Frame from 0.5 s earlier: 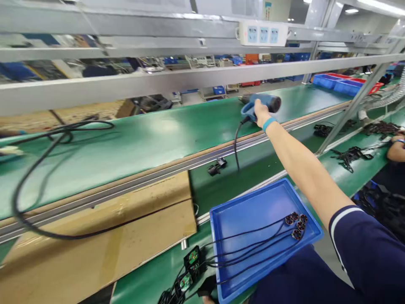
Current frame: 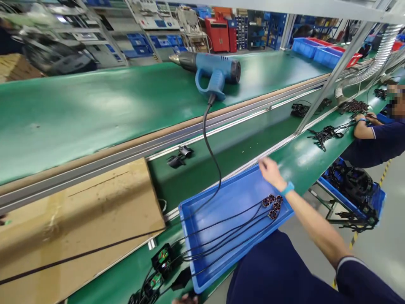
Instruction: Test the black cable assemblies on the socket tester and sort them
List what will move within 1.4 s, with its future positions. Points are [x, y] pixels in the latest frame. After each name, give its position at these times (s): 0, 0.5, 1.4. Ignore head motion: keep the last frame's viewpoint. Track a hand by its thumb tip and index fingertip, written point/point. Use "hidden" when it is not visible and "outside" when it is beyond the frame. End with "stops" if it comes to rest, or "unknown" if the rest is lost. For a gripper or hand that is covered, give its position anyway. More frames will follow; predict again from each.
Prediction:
bunch of black cable assemblies: [206, 249] [220, 235] [250, 193]
right hand: [260, 164]/[257, 162] [271, 200]/[268, 194] [274, 192]/[270, 186]

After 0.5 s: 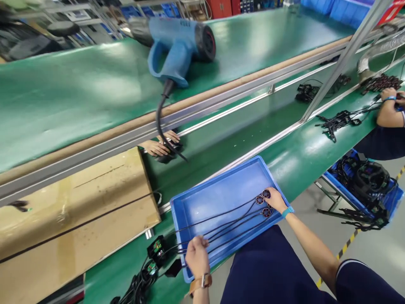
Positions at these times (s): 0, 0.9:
bunch of black cable assemblies: [199, 243] [220, 212]
left hand: [199, 236]/[204, 238] [256, 193]/[256, 199]

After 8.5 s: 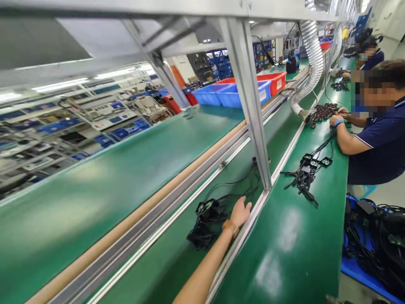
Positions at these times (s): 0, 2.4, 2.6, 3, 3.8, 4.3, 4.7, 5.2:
blue heat gun: hidden hidden [281, 187] [269, 191] [263, 195] [264, 198] [264, 197] [260, 202]
bunch of black cable assemblies: [218, 211] [206, 228] [204, 229] [203, 230] stops
left hand: [248, 203]/[246, 198] [204, 248]/[195, 242] [187, 269]/[170, 269] unknown

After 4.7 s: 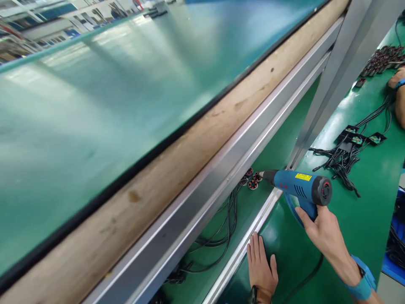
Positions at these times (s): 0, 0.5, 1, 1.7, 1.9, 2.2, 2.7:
blue heat gun: [299, 187] [294, 192] [275, 184] [263, 184] [264, 185] [265, 198] [269, 207]
left hand: [268, 255]/[261, 238] [269, 254]/[262, 236] [270, 254]/[264, 235] [276, 251]/[267, 232] [277, 250]/[268, 232] [282, 245]/[271, 227] [282, 247]/[272, 225]
right hand: [300, 209]/[305, 205] [296, 212]/[301, 209] [280, 202]/[282, 197] [267, 201]/[268, 192] [266, 200]/[266, 189] [258, 188]/[259, 184] [256, 193]/[254, 191]

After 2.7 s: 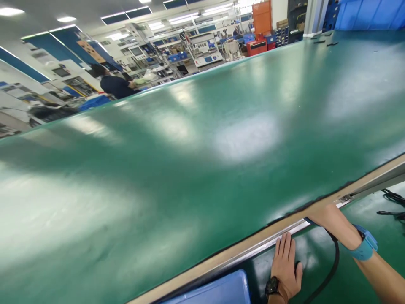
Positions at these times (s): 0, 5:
left hand: [300, 269]/[296, 240] [331, 248]/[332, 236]

